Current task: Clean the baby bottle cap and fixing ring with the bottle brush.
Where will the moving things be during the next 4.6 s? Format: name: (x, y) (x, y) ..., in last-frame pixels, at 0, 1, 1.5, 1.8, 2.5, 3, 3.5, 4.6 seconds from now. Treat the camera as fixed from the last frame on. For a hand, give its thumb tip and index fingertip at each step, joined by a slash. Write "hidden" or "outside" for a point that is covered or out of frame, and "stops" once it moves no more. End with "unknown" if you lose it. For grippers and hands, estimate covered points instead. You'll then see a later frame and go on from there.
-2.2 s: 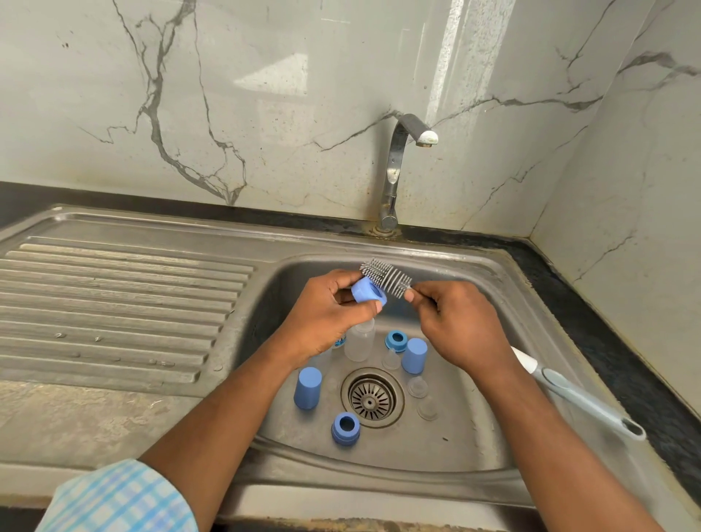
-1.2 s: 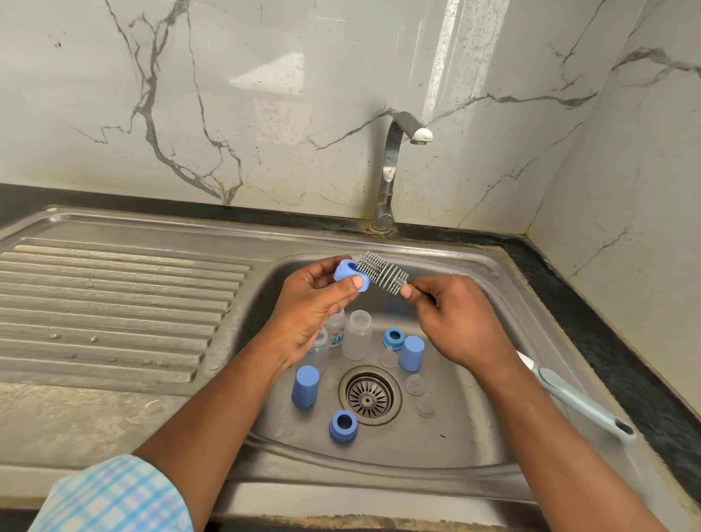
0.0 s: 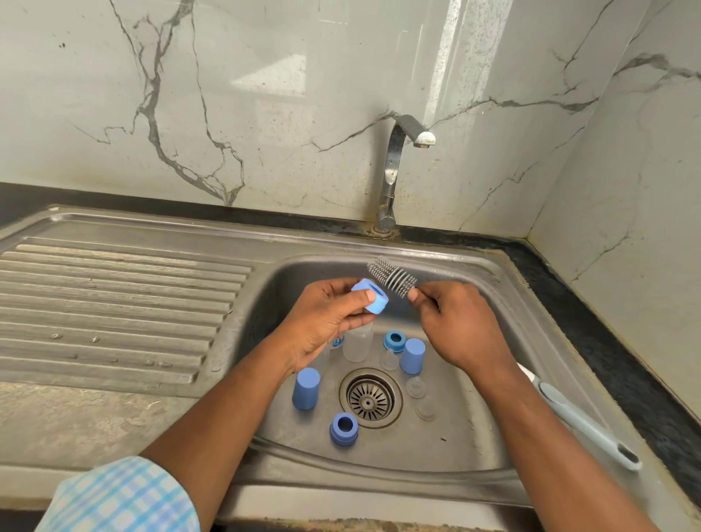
grey and white bottle brush: (527, 373) (524, 362) (522, 364) (520, 363) (556, 385) (549, 389) (546, 393) (544, 400)
periwinkle blue bottle ring: (371, 295) (365, 294) (338, 266) (352, 272) (402, 337) (452, 397) (456, 413) (455, 411)
left hand: (372, 293)/(377, 285) (368, 296)/(373, 276) (336, 265)/(345, 258) (351, 272)/(359, 266) (410, 354)/(405, 329) (450, 396)/(447, 385) (462, 390)/(451, 388) (390, 344)/(404, 333)
right hand: (412, 288)/(413, 307) (399, 293)/(412, 317) (398, 298)/(413, 327) (406, 286)/(409, 307) (451, 308)/(457, 319) (451, 310)/(456, 314) (449, 311)/(454, 316) (446, 317)/(450, 322)

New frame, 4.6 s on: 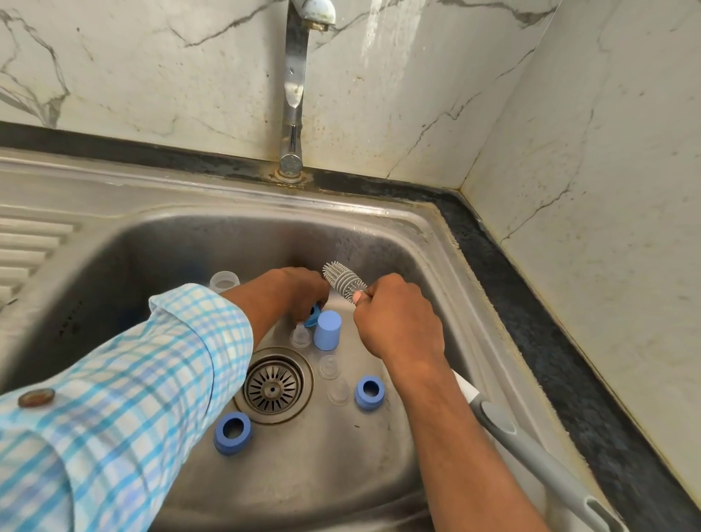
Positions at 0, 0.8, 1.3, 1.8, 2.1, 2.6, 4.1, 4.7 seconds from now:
grey and white bottle brush: (466, 388) (443, 330) (439, 327) (435, 329) (438, 336) (440, 332) (424, 358) (428, 358)
bright cyan bottle ring: (312, 317) (199, 264) (204, 266) (205, 274) (200, 272) (206, 273) (206, 262) (220, 275)
left hand: (301, 317)/(320, 302) (187, 251)/(208, 250) (203, 296)/(218, 242) (208, 310)/(220, 246) (200, 308)/(216, 241) (201, 309)/(223, 244) (215, 296)/(218, 245) (223, 300)/(233, 252)
right hand: (359, 291)/(366, 295) (291, 274)/(287, 260) (276, 293)/(279, 295) (270, 290)/(277, 290) (263, 301)/(275, 300) (273, 290)/(281, 285) (260, 288)/(286, 317) (276, 270)/(282, 289)

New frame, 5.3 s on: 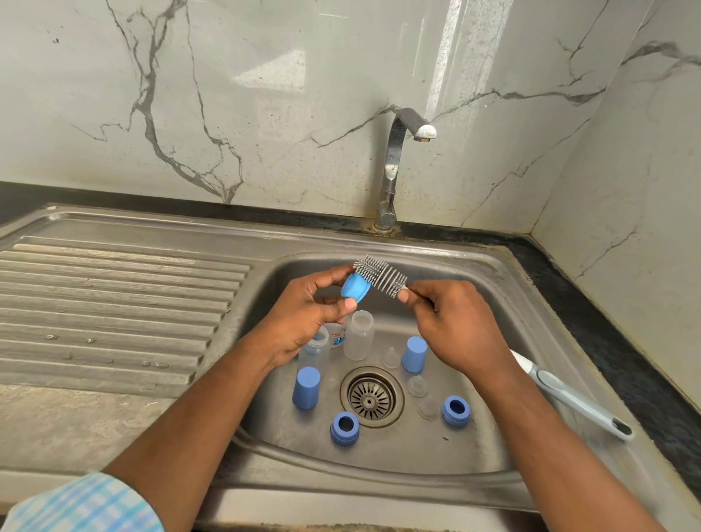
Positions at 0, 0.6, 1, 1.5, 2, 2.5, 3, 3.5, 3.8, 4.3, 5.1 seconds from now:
grey and white bottle brush: (521, 362) (507, 363) (515, 365) (517, 365) (511, 367) (513, 366) (527, 373) (520, 372) (520, 372) (518, 374) (527, 371)
bright cyan bottle ring: (355, 287) (339, 278) (354, 289) (354, 286) (342, 284) (350, 281) (357, 276) (353, 272) (358, 279) (364, 293) (368, 287)
left hand: (353, 309)/(360, 267) (347, 303)/(328, 257) (352, 311)/(342, 261) (349, 307)/(336, 252) (353, 295)/(342, 258) (348, 289)/(332, 255) (340, 276)/(326, 252) (355, 284)/(358, 251) (356, 287)/(367, 263) (361, 292)/(366, 274) (361, 290)/(366, 267)
right hand: (401, 291)/(418, 318) (382, 302)/(395, 326) (396, 290)/(408, 314) (397, 289)/(415, 317) (384, 297)/(393, 321) (393, 287)/(407, 315) (403, 285)/(422, 317) (397, 284)/(411, 313) (401, 282)/(417, 313) (391, 291)/(394, 315) (400, 284)/(411, 311)

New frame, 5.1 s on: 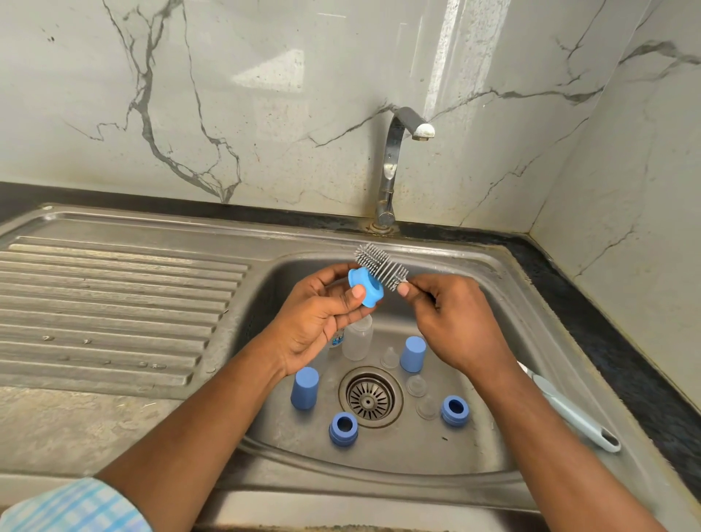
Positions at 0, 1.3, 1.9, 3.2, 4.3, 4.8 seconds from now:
grey and white bottle brush: (526, 371) (521, 370) (519, 368) (553, 401) (539, 390) (540, 379)
bright cyan bottle ring: (367, 286) (360, 274) (355, 282) (456, 371) (446, 385) (446, 385)
periwinkle blue bottle ring: (343, 428) (343, 428) (343, 428) hidden (342, 431) (368, 311)
left hand: (360, 290)/(365, 267) (350, 273)/(366, 262) (353, 282)/(362, 261) (448, 377)/(447, 368) (369, 435)/(360, 399) (368, 303)/(375, 297)
right hand: (399, 284)/(410, 311) (403, 279)/(412, 304) (392, 285)/(405, 315) (451, 300)/(459, 314) (432, 311)/(439, 323) (419, 310)/(434, 330)

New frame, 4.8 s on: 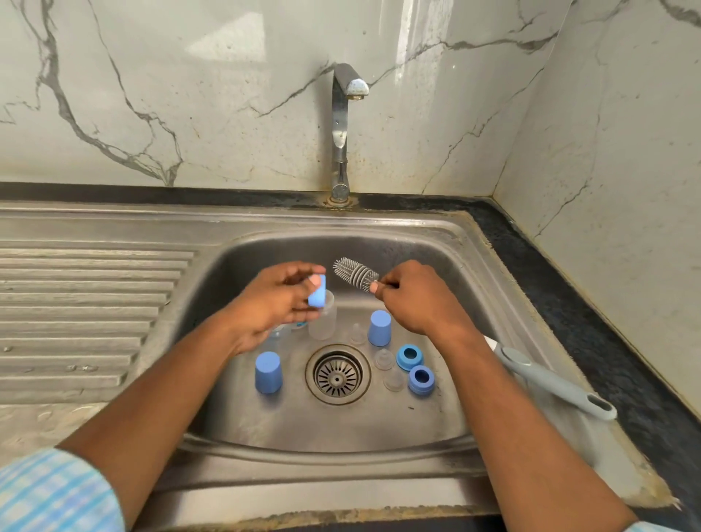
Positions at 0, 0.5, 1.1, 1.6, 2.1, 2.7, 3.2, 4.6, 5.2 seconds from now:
grey and white bottle brush: (492, 344) (471, 292) (467, 311) (469, 313) (466, 334) (468, 320) (467, 343) (462, 343) (474, 337)
periwinkle blue bottle ring: (318, 290) (313, 277) (298, 262) (306, 269) (296, 262) (306, 274) (299, 269) (297, 265) (310, 262)
left hand: (319, 282)/(326, 275) (307, 268)/(322, 265) (298, 267)/(306, 244) (303, 278)/(313, 250) (292, 267)/(301, 243) (302, 284)/(311, 255) (293, 273)/(304, 245) (304, 260)/(305, 243) (305, 269)/(314, 246)
right hand: (372, 284)/(387, 304) (360, 279)/(361, 275) (344, 282)/(352, 283) (351, 278)/(359, 281) (340, 290)/(351, 296) (349, 287)/(352, 284) (340, 292)/(345, 300) (341, 272)/(354, 297) (357, 261)/(359, 278)

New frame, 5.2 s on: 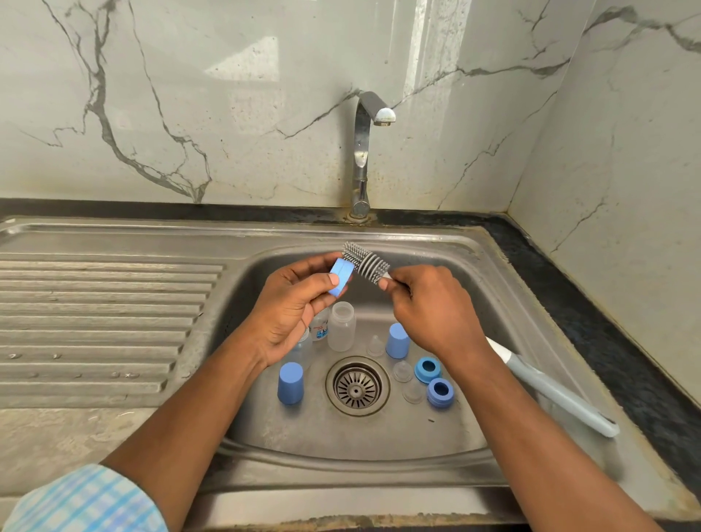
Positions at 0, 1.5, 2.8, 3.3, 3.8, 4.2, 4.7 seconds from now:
grey and white bottle brush: (498, 350) (500, 359) (511, 367) (493, 364) (496, 360) (502, 361) (494, 351)
periwinkle blue bottle ring: (341, 276) (338, 269) (340, 266) (323, 269) (333, 267) (330, 265) (333, 280)
left hand: (333, 283)/(341, 261) (326, 282)/(316, 249) (329, 270)/(342, 258) (332, 270)/(332, 259) (325, 265)/(341, 256) (328, 268)/(336, 255) (339, 291)/(343, 263)
right hand: (384, 276)/(385, 292) (381, 273)/(389, 296) (380, 277)/(390, 301) (369, 284)/(382, 308) (376, 276)/(388, 301) (380, 273)/(396, 302) (372, 279)/(373, 295)

